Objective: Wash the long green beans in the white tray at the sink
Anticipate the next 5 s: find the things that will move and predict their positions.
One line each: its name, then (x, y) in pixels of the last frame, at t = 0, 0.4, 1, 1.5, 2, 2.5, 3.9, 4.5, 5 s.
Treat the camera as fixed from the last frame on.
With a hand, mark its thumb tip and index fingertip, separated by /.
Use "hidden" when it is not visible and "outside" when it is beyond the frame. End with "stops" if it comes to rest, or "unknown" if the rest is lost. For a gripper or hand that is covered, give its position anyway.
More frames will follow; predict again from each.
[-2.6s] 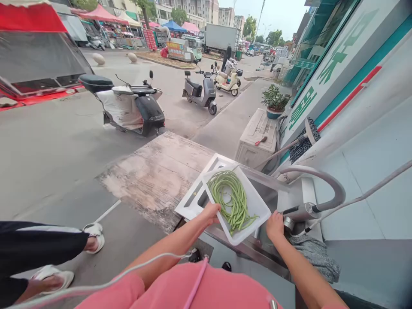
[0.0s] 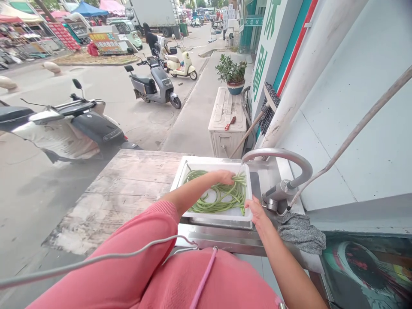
white plastic tray: (216, 191) (212, 190) (211, 191) (217, 197) (223, 191) (223, 195) (222, 199) (234, 207) (231, 201)
bunch of long green beans: (216, 191) (211, 191) (211, 193) (218, 198) (224, 191) (223, 194) (222, 198) (238, 206) (235, 203)
left hand: (235, 184)/(234, 179) (239, 183)/(237, 178) (242, 185)/(243, 180) (231, 187)/(226, 184) (210, 181)/(211, 169) (215, 176)/(214, 167) (197, 199)/(195, 199) (202, 203)/(203, 201) (203, 200)/(200, 200)
right hand: (245, 193)/(243, 195) (242, 191)/(240, 193) (240, 192)/(239, 193) (245, 197)/(243, 200) (250, 207)/(249, 199) (251, 212)/(250, 205) (249, 204)/(250, 202) (216, 198)/(221, 190) (215, 196)/(216, 184)

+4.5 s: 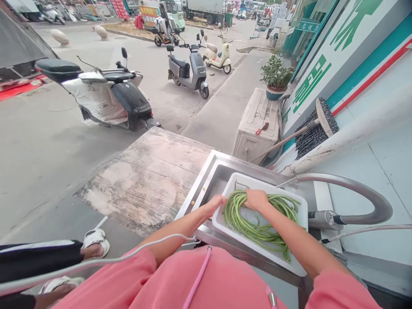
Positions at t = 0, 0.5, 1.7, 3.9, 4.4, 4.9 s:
white plastic tray: (261, 220) (258, 212) (245, 211) (232, 188) (259, 200) (264, 202)
bunch of long green beans: (260, 218) (257, 214) (244, 214) hidden (249, 198) (258, 198)
left hand: (227, 205)/(228, 203) (227, 202)/(225, 201) (217, 204)/(218, 198) (255, 165)/(251, 156) (236, 187)/(237, 181) (239, 188)/(238, 183)
right hand: (239, 203)/(244, 196) (238, 201)/(241, 189) (243, 209)/(246, 188) unknown

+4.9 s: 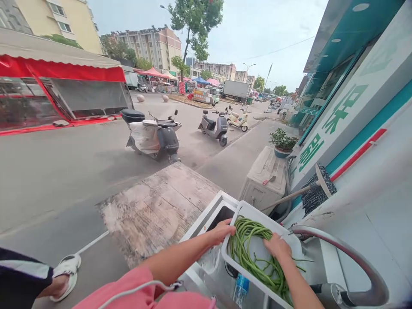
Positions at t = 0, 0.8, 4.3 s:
white plastic tray: (263, 256) (267, 250) (251, 248)
bunch of long green beans: (259, 255) (271, 250) (249, 252)
left hand: (238, 233)/(239, 228) (236, 232)/(239, 227) (219, 237)/(219, 234)
right hand: (266, 241)/(271, 241) (246, 256)/(254, 243) outside/(301, 306)

